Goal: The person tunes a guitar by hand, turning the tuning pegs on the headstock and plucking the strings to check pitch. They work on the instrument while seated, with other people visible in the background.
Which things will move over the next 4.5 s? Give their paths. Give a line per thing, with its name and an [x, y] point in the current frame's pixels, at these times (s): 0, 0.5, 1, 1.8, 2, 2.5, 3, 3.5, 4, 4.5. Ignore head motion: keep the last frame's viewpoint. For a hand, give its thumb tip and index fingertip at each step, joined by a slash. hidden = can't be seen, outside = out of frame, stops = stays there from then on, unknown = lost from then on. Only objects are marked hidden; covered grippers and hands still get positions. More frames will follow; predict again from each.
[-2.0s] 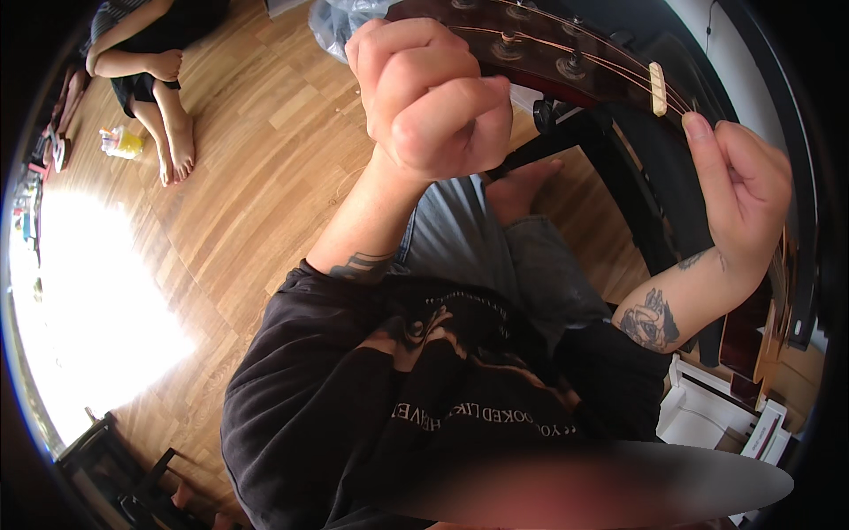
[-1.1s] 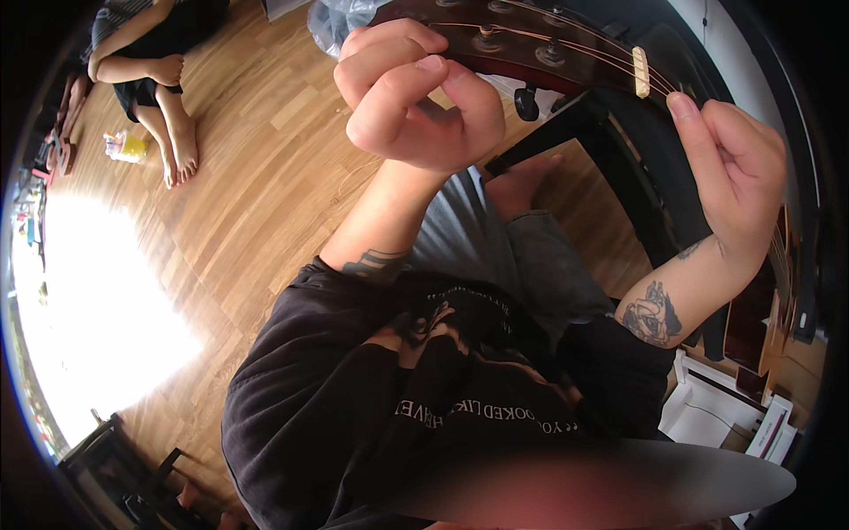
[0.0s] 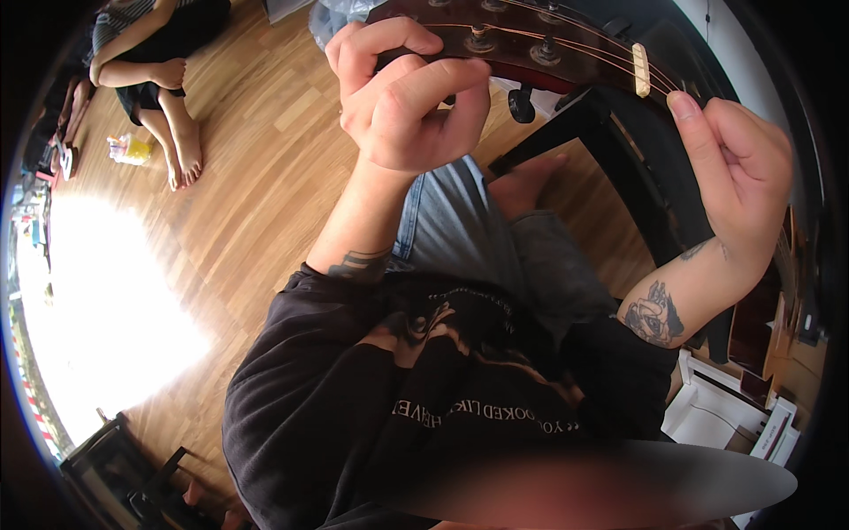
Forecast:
left hand: [458, 63]/[432, 45] [490, 89]/[450, 79] [469, 79]/[458, 76] [466, 52]/[431, 98] [456, 61]/[426, 112] [456, 51]/[447, 62] [494, 104]/[450, 81] [478, 98]/[489, 82] [496, 109]/[458, 75] [476, 82]/[470, 89]

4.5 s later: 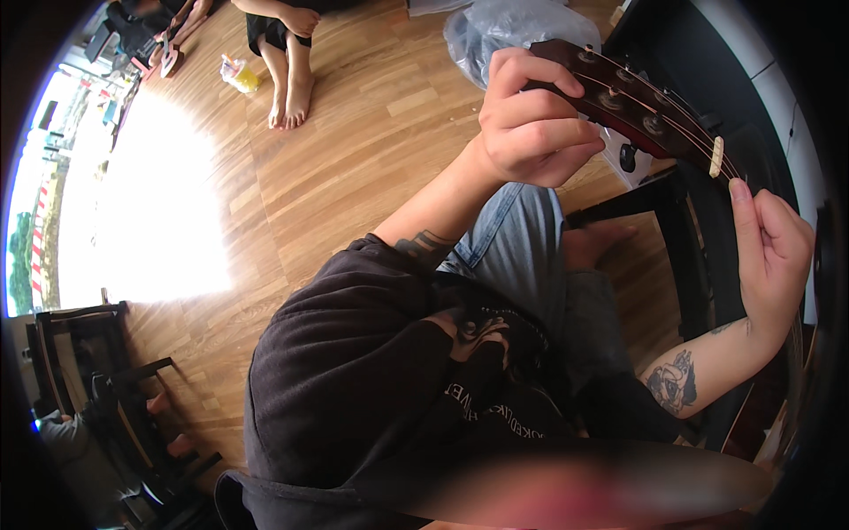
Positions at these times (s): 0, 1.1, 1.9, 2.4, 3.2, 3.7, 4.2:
black tuning peg: hidden hidden [569, 131] hidden hidden [589, 137] [585, 124]
left hand: [597, 131]/[595, 133] [592, 121]/[609, 116] [585, 108]/[590, 110] [600, 143]/[592, 126] [591, 143]/[601, 133] [615, 156]/[599, 125] [595, 149]/[578, 128]

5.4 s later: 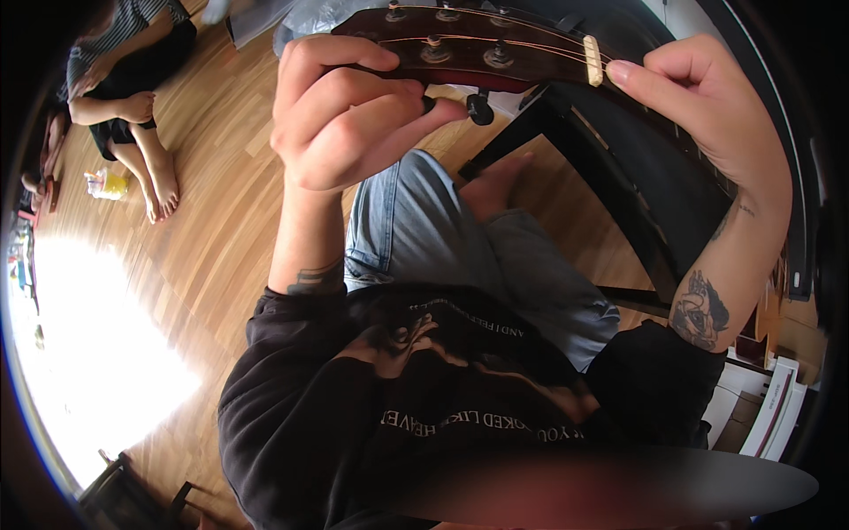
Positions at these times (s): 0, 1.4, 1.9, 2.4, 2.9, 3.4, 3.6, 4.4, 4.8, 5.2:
black tuning peg: [427, 105] [427, 109] [420, 94] [431, 68] [433, 68] [375, 56] stops
bronze guitar string: [547, 48] [561, 56] [552, 53] [565, 29] [552, 20] outside outside outside outside [495, 2]
left hand: [454, 104]/[415, 100] [436, 115]/[412, 109] [418, 95]/[420, 88] [428, 75]/[437, 64] [429, 79]/[440, 66] [428, 89]/[442, 62] [432, 36]/outside [424, 16]/[430, 2] [428, 10]/outside [441, 17]/outside
right hand: [621, 46]/[663, 103] [633, 74]/[675, 77] [647, 87]/[680, 88] [654, 68]/[655, 51] [618, 46]/[612, 29] [602, 27]/[603, 16] [599, 25]/[602, 14] [571, 3]/[587, 1] outside outside/[613, 43]

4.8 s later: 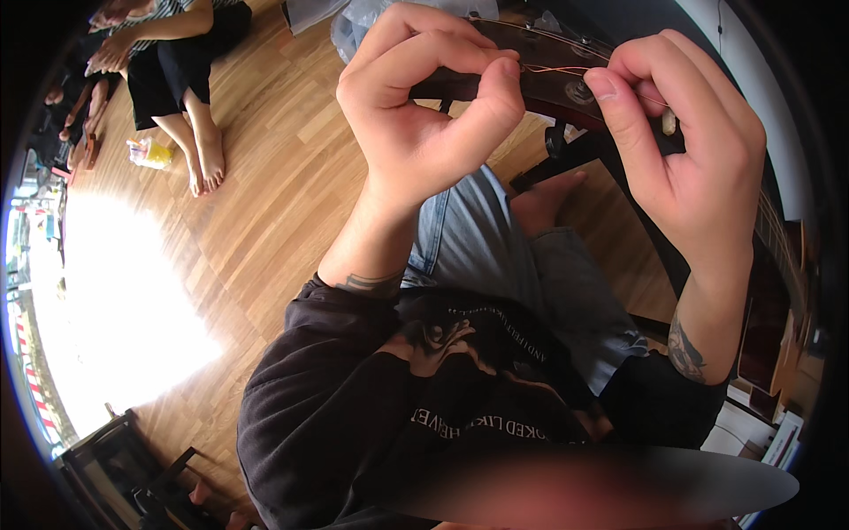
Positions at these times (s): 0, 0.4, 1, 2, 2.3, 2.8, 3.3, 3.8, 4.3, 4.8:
black tuning peg: [444, 107] [444, 107] [444, 107] [497, 135] hidden hidden hidden hidden hidden [484, 120]
bronze guitar string: [564, 69] [553, 71] [567, 83] [624, 78] stops
left hand: [494, 70]/[495, 57] [504, 77]/[499, 60] [504, 98]/[500, 76] [496, 124]/[508, 106] [496, 132]/[517, 128] [499, 110]/[522, 104] [520, 100]/[489, 118] [494, 96]/[496, 102] [496, 94]/[482, 113] [501, 95]/[451, 115]
right hand: [599, 70]/[624, 76] [595, 74]/[651, 123] [607, 93]/[661, 150] [669, 89]/[710, 152] [676, 94]/[710, 151] [708, 119]/[741, 185] [709, 125]/[743, 193] [707, 123]/[741, 188] [706, 116]/[740, 188] [709, 123]/[744, 190]

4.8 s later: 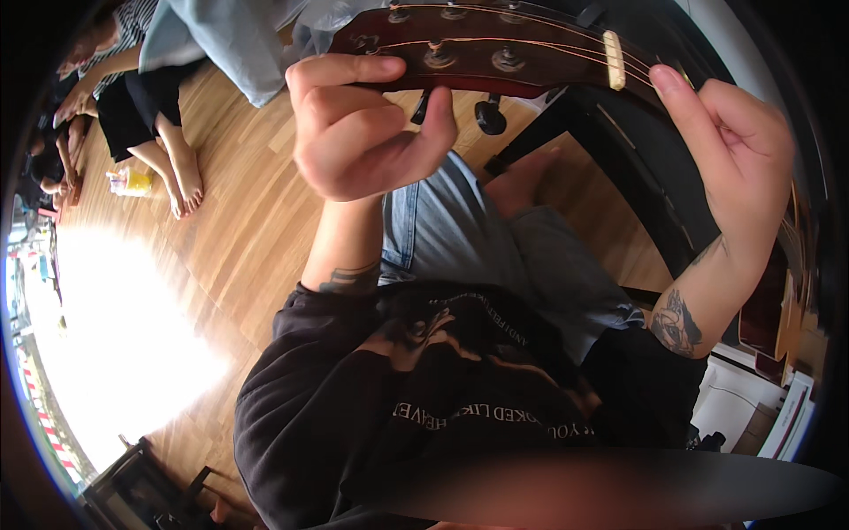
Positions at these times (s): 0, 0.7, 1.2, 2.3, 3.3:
left hand: [436, 83]/[382, 110] [431, 76]/[415, 92] [413, 59]/[391, 77] [455, 79]/[413, 117] [459, 118]/[425, 100]

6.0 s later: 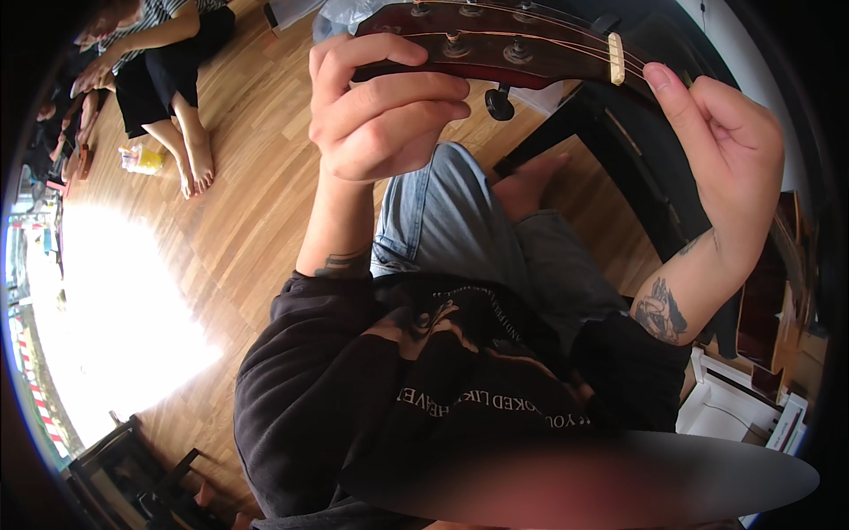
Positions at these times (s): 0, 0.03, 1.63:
left hand: [466, 89]/[421, 112] [467, 93]/[421, 112] [459, 81]/[475, 81]
right hand: [652, 76]/[699, 134] [653, 76]/[700, 134] [673, 76]/[681, 94]

